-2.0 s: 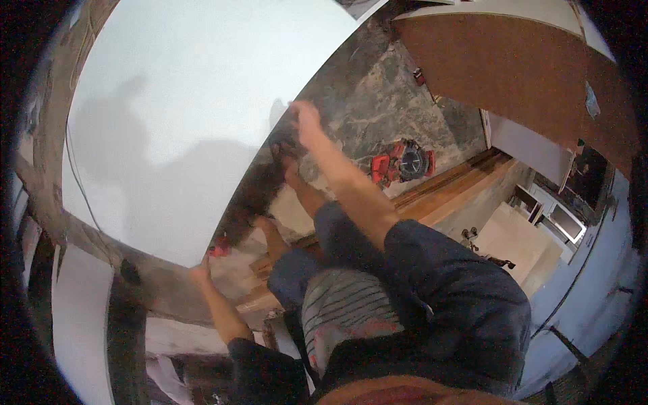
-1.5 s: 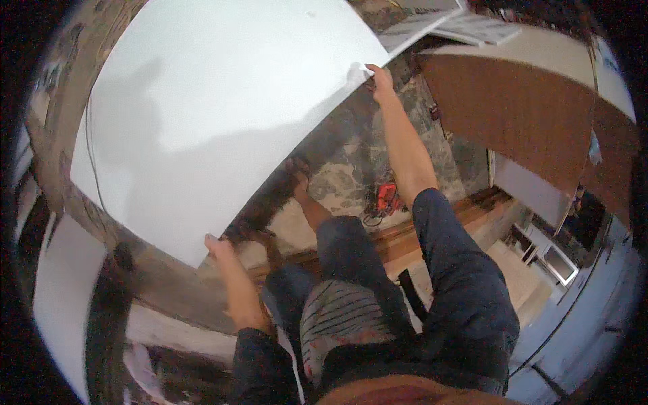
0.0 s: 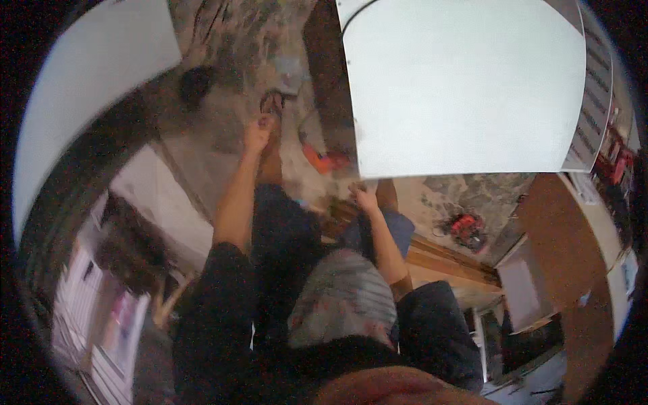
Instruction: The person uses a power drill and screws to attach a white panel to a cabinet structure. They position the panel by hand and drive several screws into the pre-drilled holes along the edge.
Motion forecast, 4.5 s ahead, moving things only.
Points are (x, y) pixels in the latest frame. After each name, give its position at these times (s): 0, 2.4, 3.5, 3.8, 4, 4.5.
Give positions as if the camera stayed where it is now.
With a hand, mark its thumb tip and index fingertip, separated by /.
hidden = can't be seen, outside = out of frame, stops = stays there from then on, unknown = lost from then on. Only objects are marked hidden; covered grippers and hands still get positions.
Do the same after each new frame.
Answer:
orange power drill: (322, 160) (449, 280) (444, 285) (444, 288) (447, 295) (448, 299)
clear plastic bag of screws: (290, 74) (474, 125) (449, 97) stops
small dark screw: hidden hidden hidden (455, 182) (448, 223) (447, 247)
left hand: (268, 127)/(264, 121) (468, 111)/(475, 102) (450, 118)/(442, 113) (462, 174)/(460, 169) (462, 213)/(463, 200) (459, 236)/(461, 231)
right hand: (349, 187)/(351, 187) (417, 264)/(436, 258) (402, 270)/(421, 263) (401, 276)/(425, 264) (405, 283)/(431, 269) (411, 288)/(435, 273)

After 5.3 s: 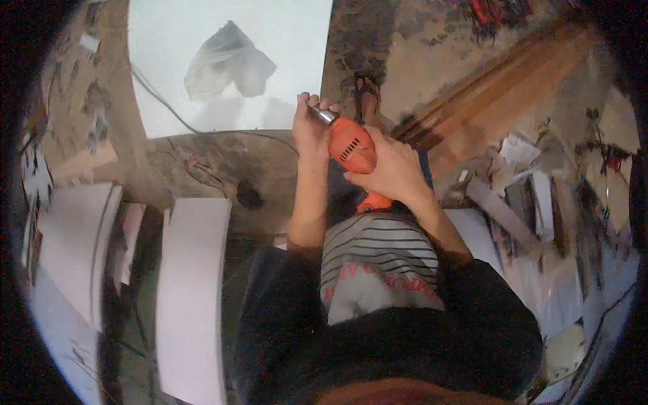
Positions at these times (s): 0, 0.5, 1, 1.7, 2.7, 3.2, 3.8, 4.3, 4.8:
orange power drill: (350, 148) (322, 170) (302, 171) (283, 169) (284, 166) (288, 167) (292, 166) (297, 163) (304, 160)
left hand: (298, 98)/(306, 100) (304, 118)/(308, 120) (306, 120)/(313, 123) (304, 122)/(307, 127) (305, 120)/(309, 124) (306, 121)/(311, 125) (308, 131)/(315, 137) (310, 128)/(316, 134) (236, 107)/(235, 101)
right hand: (356, 177)/(370, 130) (307, 197)/(328, 177) (286, 196)/(312, 182) (261, 189)/(286, 183) (263, 183)/(289, 178) (268, 181)/(294, 180) (276, 181)/(301, 177) (288, 178)/(312, 172) (291, 174)/(314, 168)

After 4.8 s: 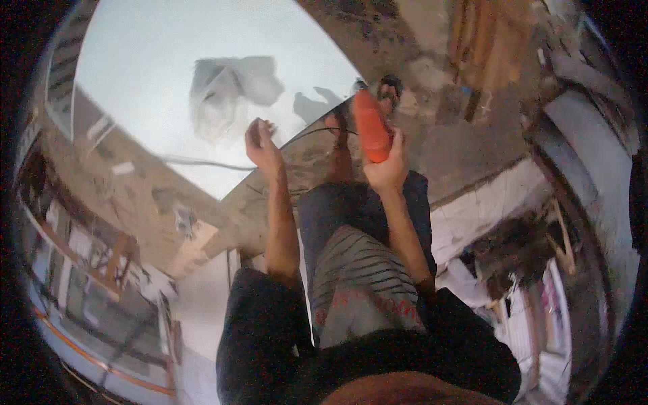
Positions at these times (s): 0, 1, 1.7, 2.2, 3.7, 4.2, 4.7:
orange power drill: (371, 125) (402, 154) (398, 172) (397, 165) (360, 172) (352, 121) (348, 108)
small dark screw: hidden hidden hidden hidden (296, 93) (331, 58) (330, 55)
left hand: (263, 122)/(261, 118) (210, 91)/(210, 95) (217, 96)/(216, 97) (217, 95)/(213, 98) (291, 91)/(298, 79) (326, 58)/(337, 56) (326, 53)/(335, 52)
right hand: (368, 149)/(388, 127) (401, 185)/(426, 155) (396, 206)/(422, 175) (393, 202)/(421, 171) (361, 216)/(386, 182) (346, 156)/(370, 135) (343, 143)/(367, 123)

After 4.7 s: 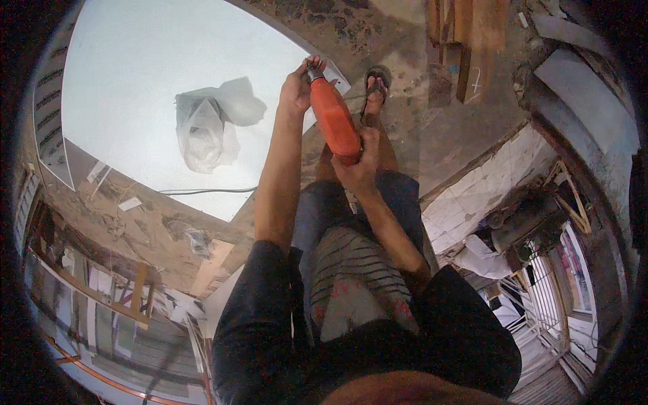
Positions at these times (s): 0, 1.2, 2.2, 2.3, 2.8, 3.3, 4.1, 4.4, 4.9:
orange power drill: (334, 117) (323, 119) (324, 110) (325, 108) (325, 98) (362, 127) (376, 165) (375, 192) (408, 187)
small dark screw: hidden hidden hidden hidden hidden hidden (225, 146) (272, 138) (299, 127)
left hand: (303, 61)/(312, 58) (300, 68)/(320, 64) (305, 63)/(324, 62) (305, 63)/(325, 63) (243, 145)/(242, 138) (203, 132)/(200, 132) (216, 138)/(214, 136) (257, 130)/(262, 125) (291, 126)/(296, 122)
right hand: (336, 153)/(356, 129) (325, 151)/(342, 125) (325, 140)/(342, 115) (327, 138)/(343, 111) (329, 130)/(346, 99) (368, 169)/(390, 126) (385, 210)/(405, 170) (391, 239)/(410, 192) (424, 236)/(439, 183)

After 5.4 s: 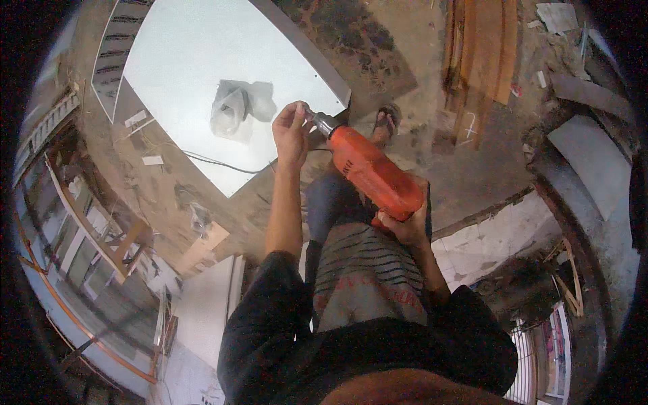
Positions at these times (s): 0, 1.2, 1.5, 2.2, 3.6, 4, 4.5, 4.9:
orange power drill: (374, 171) (281, 81) (280, 75) (280, 73) (273, 63) (277, 60) (283, 52) (336, 82)
small dark screw: (305, 108) (279, 40) (281, 37) (282, 36) (275, 31) stops
left hand: (301, 105)/(306, 105) (281, 42)/(288, 40) (283, 40)/(291, 38) (285, 39)/(292, 38) (276, 47)/(288, 44) (234, 119)/(238, 116) (242, 111)/(241, 107) (235, 106)/(236, 109)
right hand: (379, 216)/(400, 176) (281, 109)/(293, 83) (279, 104)/(292, 77) (277, 101)/(292, 74) (269, 84)/(285, 62) (275, 83)/(288, 58) (282, 70)/(295, 48) (333, 114)/(369, 85)

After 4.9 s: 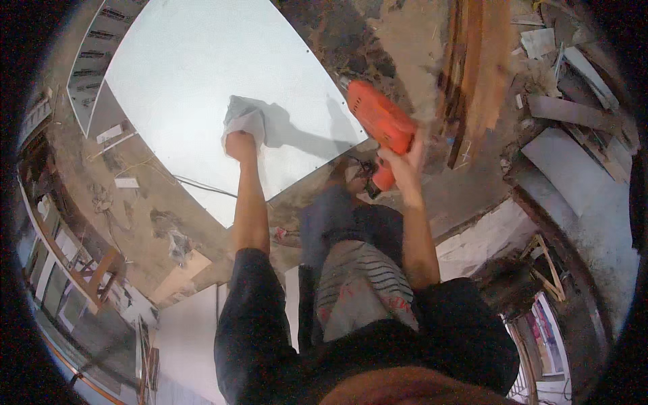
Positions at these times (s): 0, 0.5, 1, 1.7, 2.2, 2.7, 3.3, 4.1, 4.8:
orange power drill: (381, 116) (438, 128) (446, 132) (436, 86) (323, 43) (293, 43) (292, 42) (291, 40) (290, 30)
small dark screw: hidden hidden hidden (279, 37) (272, 15) (283, 26) (284, 26) (282, 22) hidden
left hand: (242, 128)/(242, 131) (256, 124)/(247, 121) (238, 144)/(233, 144) (278, 36)/(292, 33) (266, 15)/(276, 13) (281, 25)/(289, 23) (281, 28)/(290, 24) (278, 23)/(291, 19) (269, 57)/(281, 57)
right hand: (380, 148)/(409, 121) (444, 167)/(466, 136) (479, 179)/(468, 135) (483, 149)/(476, 91) (343, 84)/(351, 31) (300, 72)/(302, 35) (299, 73)/(301, 35) (296, 67)/(301, 34) (296, 51)/(301, 23)

